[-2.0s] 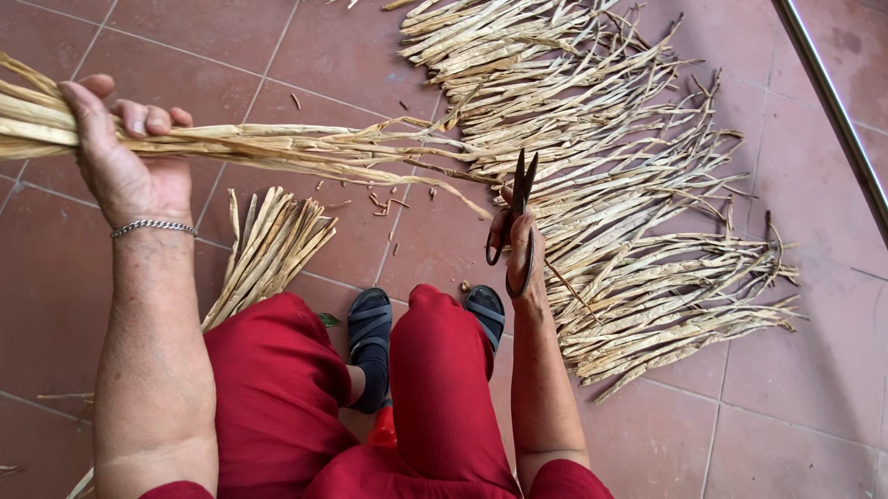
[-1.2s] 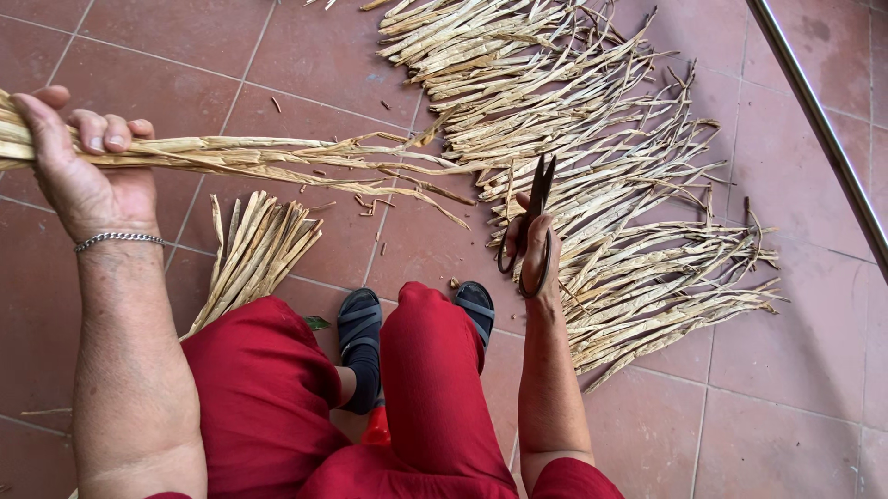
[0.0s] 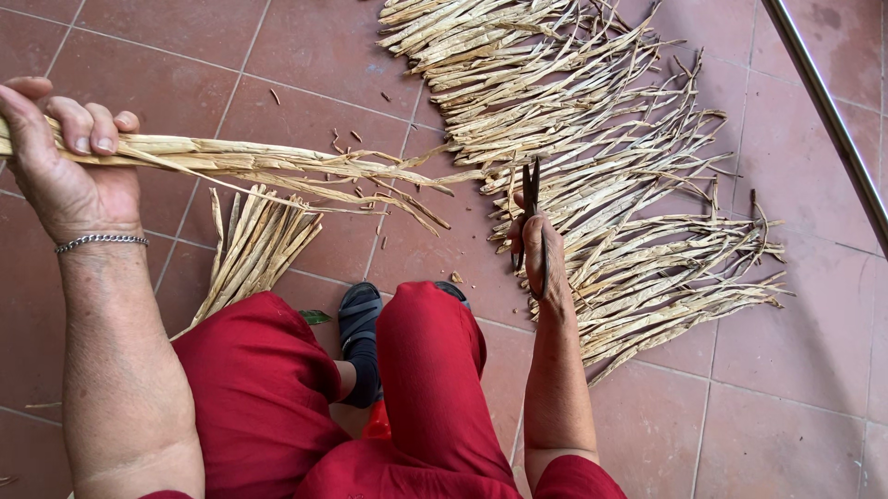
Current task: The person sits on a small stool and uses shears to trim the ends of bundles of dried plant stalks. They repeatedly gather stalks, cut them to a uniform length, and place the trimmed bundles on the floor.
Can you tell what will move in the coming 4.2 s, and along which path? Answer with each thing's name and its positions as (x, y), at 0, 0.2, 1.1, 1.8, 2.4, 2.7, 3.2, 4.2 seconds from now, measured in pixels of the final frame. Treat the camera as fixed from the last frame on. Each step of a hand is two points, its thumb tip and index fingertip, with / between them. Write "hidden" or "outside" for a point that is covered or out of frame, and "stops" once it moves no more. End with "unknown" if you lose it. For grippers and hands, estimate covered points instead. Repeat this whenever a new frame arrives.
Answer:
black metal shears: (530, 222) (530, 222) (523, 223) (528, 227) (470, 231) (480, 228) (495, 249) (520, 212)
left hand: (5, 118)/(60, 117) (3, 119)/(59, 118) (7, 124)/(42, 119) outside/(25, 116) outside/(41, 115) (6, 121)/(59, 117) outside/(30, 122) (13, 116)/(66, 117)
right hand: (537, 215)/(519, 198) (544, 215)/(518, 196) (525, 217)/(511, 213) (545, 215)/(510, 214) (453, 232)/(475, 206) (474, 218)/(469, 217) (507, 241)/(477, 237) (498, 214)/(520, 185)

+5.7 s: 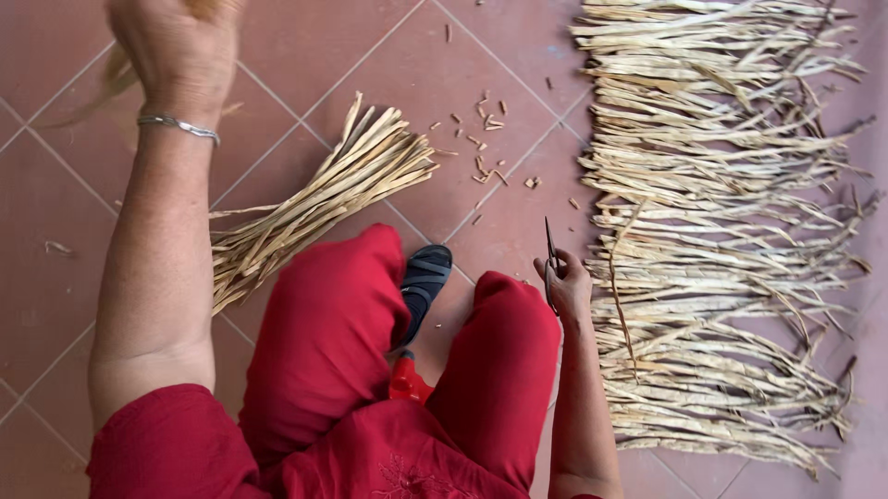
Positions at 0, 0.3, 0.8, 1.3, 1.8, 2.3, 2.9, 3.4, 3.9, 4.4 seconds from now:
black metal shears: (551, 259) (514, 232) (495, 224) (497, 222) (500, 232) (504, 243) stops
thin handful of dried stalks: hidden (236, 161) (293, 201) hidden hidden hidden hidden hidden hidden hidden
thick bundle of dried stalks: (308, 211) (308, 211) (308, 211) (308, 211) (303, 209) (305, 210) (410, 157) (415, 160) (307, 137) (347, 168)
single dried stalk for tying: (615, 284) (615, 284) (615, 284) (615, 284) (615, 284) (602, 298) (536, 183) (486, 153) (472, 75) (484, 87)
right hand: (538, 262)/(557, 251) (509, 254)/(526, 235) (499, 255)/(510, 226) (514, 256)/(514, 227) (512, 268)/(515, 245) (599, 295)/(615, 289) (548, 201)/(547, 191) (494, 166)/(490, 160) (479, 152)/(477, 128) (502, 117)/(517, 109)

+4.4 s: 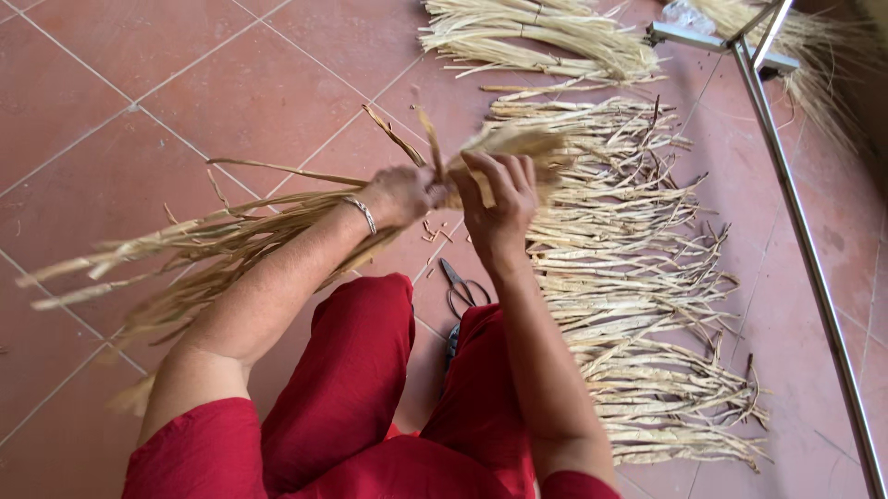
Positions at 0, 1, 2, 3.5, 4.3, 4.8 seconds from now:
thick bundle of dried stalks: (347, 219) (481, 188) (482, 190) (484, 170) (478, 168) (470, 169)
single dried stalk for tying: (437, 164) (451, 153) (433, 146) (482, 150) (491, 154) (480, 154)
left hand: (448, 193)/(434, 181) (477, 161)/(489, 133) (453, 141)/(462, 168) (467, 151)/(460, 144) (469, 175)/(467, 162) (461, 135)/(456, 137)
right hand: (459, 176)/(468, 170) (478, 189)/(485, 158) (463, 176)/(478, 150) (489, 157)/(505, 126) (485, 153)/(501, 128) (478, 153)/(491, 129)

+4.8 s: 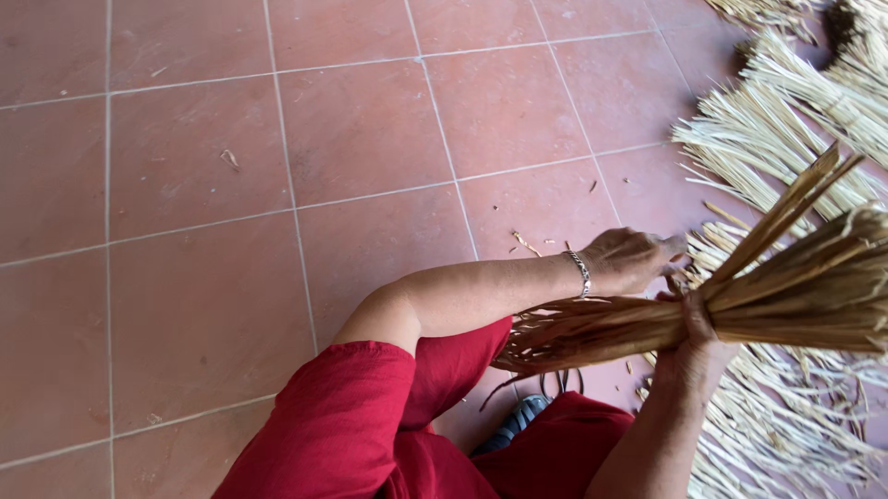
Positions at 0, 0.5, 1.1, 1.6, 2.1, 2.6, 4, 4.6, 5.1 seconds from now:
thick bundle of dried stalks: (687, 319) (683, 352) (674, 358) (692, 356) (675, 360) (684, 327) (672, 275) outside outside
single dried stalk for tying: (687, 294) (680, 343) (667, 330) (715, 359) (677, 356) (719, 332) hidden outside outside
left hand: (681, 266)/(671, 262) (649, 321)/(635, 320) (653, 308)/(647, 304) (626, 363)/(682, 301) (582, 351)/(638, 327) (609, 327)/(638, 280) (679, 248)/(687, 214) outside outside
right hand: (689, 295)/(717, 281) (685, 319)/(693, 299) (694, 344)/(683, 295) (732, 356)/(723, 320) (741, 405)/(750, 326) (795, 405)/(795, 344) (575, 351)/(682, 348) outside outside

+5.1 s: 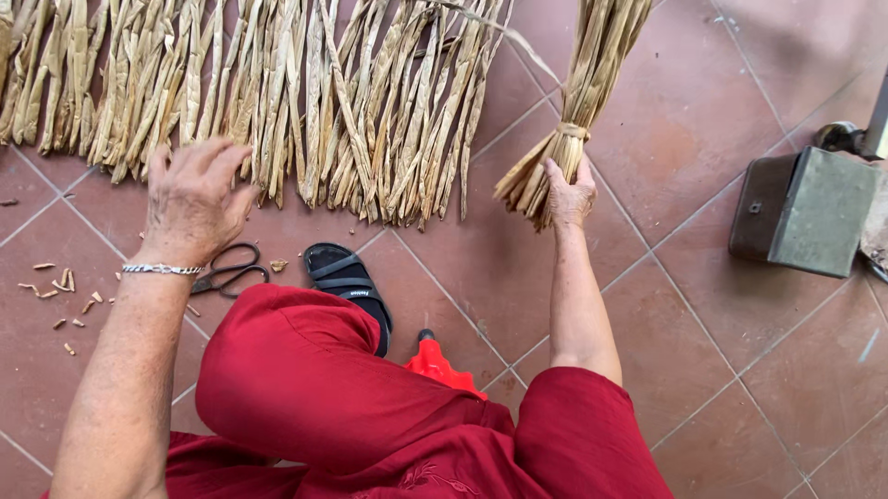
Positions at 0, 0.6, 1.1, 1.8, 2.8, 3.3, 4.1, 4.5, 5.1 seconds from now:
black metal shears: (222, 274) (222, 274) (222, 274) (222, 274) (222, 274) (224, 269) (228, 260) (230, 244) (197, 196)
thick bundle of dried stalks: (590, 76) (592, 88) (592, 88) (592, 88) (551, 59) (104, 80) outside outside outside
single dried stalk for tying: (572, 132) (571, 158) (571, 158) (571, 158) (523, 127) (159, 190) outside outside outside
left hand: (254, 193)/(243, 154) (256, 238)/(250, 209) (237, 250)/(229, 226) (246, 262)/(240, 243) (272, 211)/(266, 185) (214, 92)/(75, 31) (73, 315)/(50, 274) (66, 297)/(59, 271) (70, 300)/(39, 267)
right hand: (545, 163)/(567, 146) (513, 146)/(513, 134) (544, 90)/(571, 74) (392, 167)/(458, 136) (494, 142)/(538, 130) (211, 233)/(218, 183) (238, 261)/(230, 247) (254, 260)/(244, 241) (202, 221)/(201, 177)

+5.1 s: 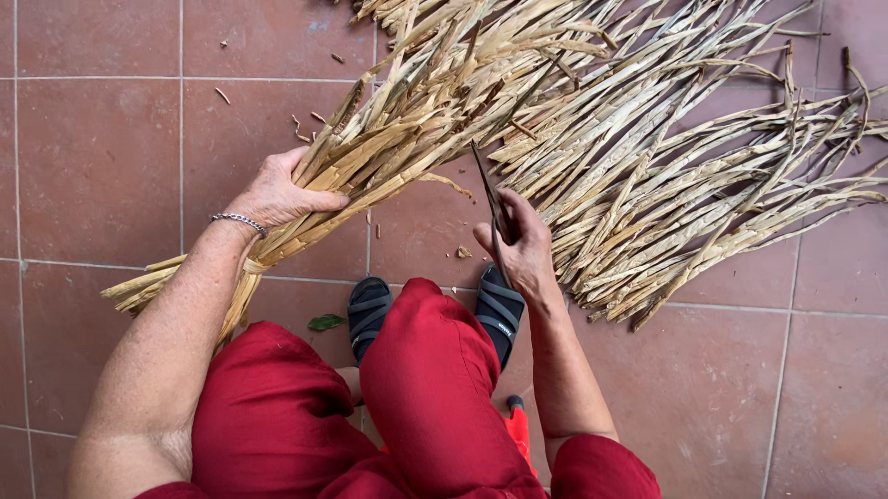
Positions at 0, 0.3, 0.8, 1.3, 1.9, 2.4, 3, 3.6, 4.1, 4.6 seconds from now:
black metal shears: (494, 211) (486, 202) (484, 214) (450, 204) (442, 224) (504, 227) (509, 220) (535, 213) (539, 219) (548, 224)
thick bundle of dried stalks: (340, 176) (343, 180) (338, 184) (341, 187) (343, 192) (326, 185) (330, 189) (328, 199) (335, 210) (334, 210)
single dried stalk for tying: (254, 265) (254, 263) (246, 266) hidden hidden (237, 281) (225, 288) (217, 277) (212, 273) (208, 273)
left hand: (344, 204)/(339, 160) (346, 210)/(342, 168) (345, 203)/(342, 181) (350, 201)/(342, 184) (354, 210)/(348, 187) (307, 191)/(312, 194) (299, 200)/(305, 206) (290, 218)/(293, 209) (292, 231)/(294, 215) (289, 234)/(292, 214)
right hand: (476, 227)/(499, 192) (466, 215)/(493, 183) (470, 222)/(479, 202) (437, 233)/(463, 190) (424, 238)/(445, 203) (495, 230)/(493, 207) (507, 217)/(495, 208) (543, 219)/(520, 192) (554, 217)/(516, 200) (552, 232)/(526, 205)

